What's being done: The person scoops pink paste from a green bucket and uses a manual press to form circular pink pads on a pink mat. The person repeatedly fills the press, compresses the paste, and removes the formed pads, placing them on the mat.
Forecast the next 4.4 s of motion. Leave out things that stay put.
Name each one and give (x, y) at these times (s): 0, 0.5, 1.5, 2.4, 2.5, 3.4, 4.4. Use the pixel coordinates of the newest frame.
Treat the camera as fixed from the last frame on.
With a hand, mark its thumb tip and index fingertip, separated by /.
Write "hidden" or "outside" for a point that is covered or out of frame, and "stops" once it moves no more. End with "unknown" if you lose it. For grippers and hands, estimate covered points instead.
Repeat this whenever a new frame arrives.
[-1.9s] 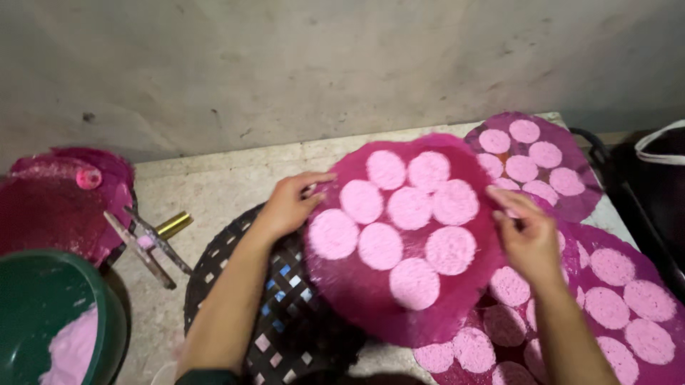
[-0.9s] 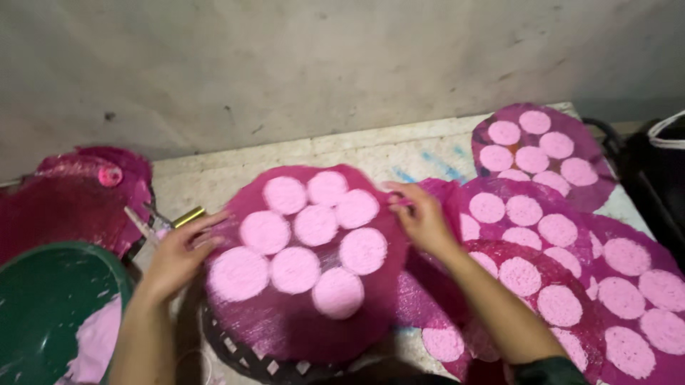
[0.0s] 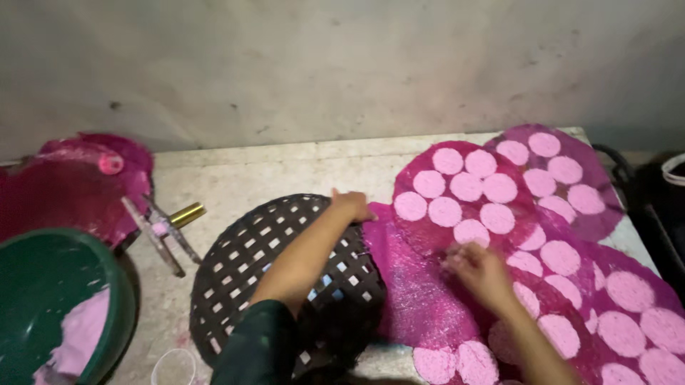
round magenta mesh mat: (417, 287) (397, 285) (137, 339) (100, 305) stops
white ring mold: (173, 369) (173, 369) (173, 369) (173, 344) (190, 328) (156, 311) (156, 311)
wooden hand press with brass nozzle: (161, 229) (161, 229) (161, 229) (148, 169) (198, 179) (209, 272) (223, 282)
left hand: (375, 219)/(360, 207) (380, 194)/(378, 180) (127, 328)/(118, 309) (132, 348)/(125, 348) (153, 328)/(149, 327) (75, 254)/(98, 262) (109, 255)/(122, 268)
right hand: (451, 260)/(451, 255) (374, 321)/(381, 307) (197, 383)/(203, 361) (126, 233)/(137, 222) (165, 248)/(168, 240) (178, 276)/(213, 304) (196, 283)/(224, 309)

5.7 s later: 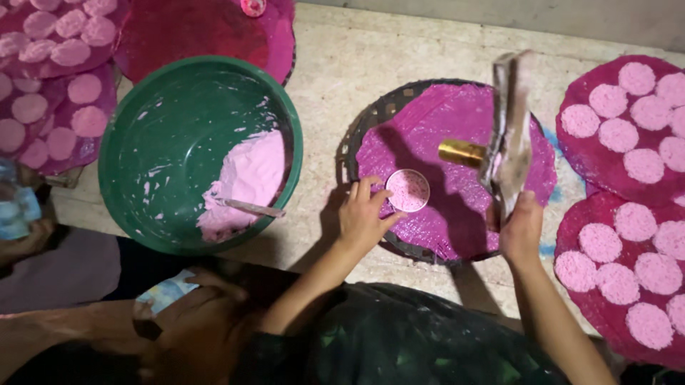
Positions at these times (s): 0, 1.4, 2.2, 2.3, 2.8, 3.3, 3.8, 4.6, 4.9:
white ring mold: (407, 190) (407, 193) (405, 198) (404, 196) (408, 143) (404, 148) stops
wooden hand press with brass nozzle: (505, 155) (547, 183) (536, 185) (536, 183) (518, 173) (537, 349) (358, 223) (129, 211) (89, 163)
long thin spatula: (252, 207) (252, 207) (252, 207) (252, 207) (252, 207) (252, 207) (252, 207) (188, 199) (161, 196)
left hand: (403, 216)/(389, 198) (410, 207)/(408, 172) (414, 219)/(401, 165) (414, 220)/(402, 167) (445, 194)/(451, 130) (487, 361)/(498, 334) (363, 262)/(387, 247) (177, 230)/(173, 221) (134, 177)/(135, 177)
right hand: (532, 193)/(493, 213) (560, 233)/(519, 226) (554, 235)/(512, 230) (550, 234)/(507, 233) (537, 224)/(513, 231) outside/(583, 335) (614, 311)/(622, 290) (213, 221)/(209, 208) (183, 221)/(135, 217)

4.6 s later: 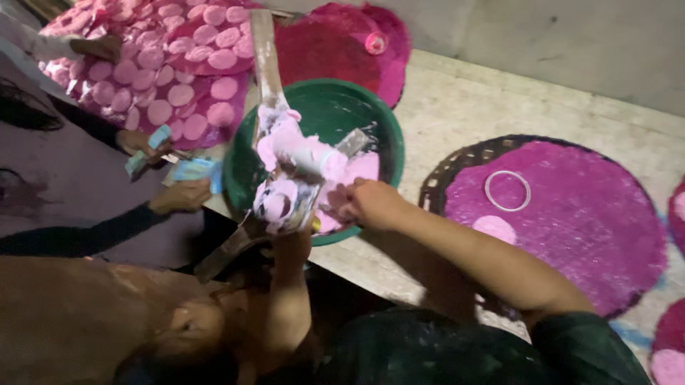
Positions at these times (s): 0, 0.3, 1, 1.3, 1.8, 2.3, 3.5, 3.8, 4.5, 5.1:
wooden hand press with brass nozzle: (284, 187) (263, 146) (262, 130) (269, 122) (304, 137) (369, 163) (360, 135) (361, 128) (360, 160) (462, 267)
long thin spatula: (333, 191) (317, 182) (313, 201) (312, 207) (396, 167) (451, 162) (419, 158) (390, 189) (382, 178) (382, 178)
left hand: (312, 212)/(310, 204) (289, 163)/(288, 164) (286, 137)/(275, 123) (293, 130)/(266, 110) (323, 151)/(297, 111) (391, 174)/(387, 143) (369, 144)/(362, 123) (372, 138)/(340, 91) (366, 183)/(371, 167) (469, 283)/(486, 267)
right hand: (346, 211)/(344, 200) (324, 204)/(293, 192) (340, 202)/(341, 201) (334, 226)/(337, 224) (426, 177)/(412, 175) (413, 180)/(395, 163) (436, 190)/(428, 164) (417, 218)/(408, 188) (413, 175)/(408, 159) (504, 290)/(515, 246)

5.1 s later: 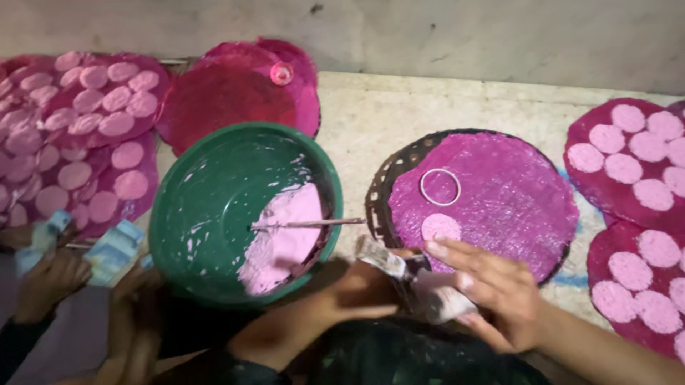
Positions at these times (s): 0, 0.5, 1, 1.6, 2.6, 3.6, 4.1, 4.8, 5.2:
round magenta mesh mat: (484, 209) (484, 209) (472, 202) (467, 198) stops
white ring mold: (440, 186) (440, 186) (440, 186) (429, 208) (423, 216) (423, 216) (423, 216) (426, 222) (427, 192)
wooden hand press with brass nozzle: (415, 283) (481, 254) (551, 239) (555, 235) (448, 191) (427, 190) (438, 189) (531, 192) (559, 205)
left hand: (426, 293)/(439, 270) (434, 265)/(461, 242) (385, 206)/(377, 192) (418, 234)/(422, 223) (367, 140)/(385, 142) (360, 143)/(373, 148) (370, 141)/(382, 147) (423, 246)/(422, 191) (425, 216)/(422, 166)
right hand: (457, 301)/(454, 262) (514, 320)/(492, 284) (547, 305)/(514, 256) (547, 296)/(520, 250) (482, 192)/(489, 235) (460, 202)/(465, 220) (469, 197)/(477, 223) (558, 242)/(512, 229) (585, 252)/(534, 236)

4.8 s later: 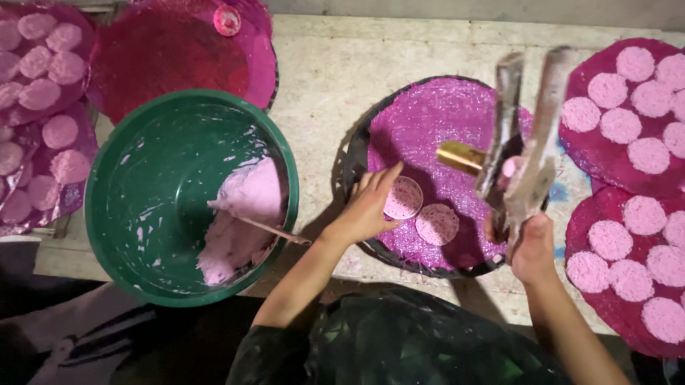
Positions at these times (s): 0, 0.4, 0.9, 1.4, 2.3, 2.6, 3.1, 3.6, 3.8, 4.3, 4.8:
white ring mold: (401, 198) (404, 163) (404, 158) (398, 149) stops
wooden hand press with brass nozzle: (516, 166) (545, 178) (499, 164) (406, 133) (402, 142) (433, 118) (388, 312) (280, 353) (118, 296) (48, 212) (19, 213)
long thin spatula: (268, 228) (268, 228) (268, 228) (268, 228) (268, 228) (268, 228) (268, 228) (268, 228) (268, 228) (145, 219) (148, 190)
left hand: (398, 224)/(397, 164) (401, 191)/(397, 135) (410, 141)/(388, 108) (327, 80)/(340, 97) (338, 92)/(343, 109) (359, 71)/(374, 77) (386, 313)/(409, 288) (269, 348)/(284, 329) (138, 314)/(173, 304) (86, 226)/(82, 210) (53, 208)/(13, 184)
right hand: (542, 225)/(494, 206) (570, 233)/(517, 211) (529, 204)/(490, 216) (440, 136)/(454, 162) (437, 144)/(449, 164) (473, 119)/(486, 139) (429, 360)/(427, 280) outside/(377, 361) (335, 264)/(315, 238) (206, 250)/(214, 215) (201, 195)/(207, 186)

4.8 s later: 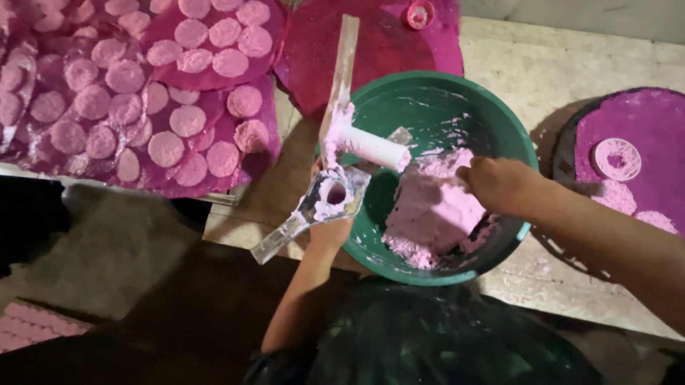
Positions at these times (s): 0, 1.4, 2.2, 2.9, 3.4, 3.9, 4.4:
wooden hand press with brass nozzle: (336, 182) (386, 185) (375, 149) (373, 172) (359, 134) (380, 129) (384, 129)
long thin spatula: (455, 180) (521, 162) (581, 184) (564, 177) (522, 163) (433, 139) (445, 146)
left hand: (364, 182)/(338, 155) (392, 197)/(394, 160) (392, 159)/(389, 145) (378, 167)/(381, 139) (380, 143)/(371, 109) (394, 143)/(382, 97) (397, 142)/(349, 79)
right hand: (467, 191)/(467, 182) (469, 184)/(462, 178) (521, 197)/(511, 183) (512, 192)/(500, 176) (503, 177)/(496, 146) (454, 180)/(447, 156) (469, 175)/(454, 156)

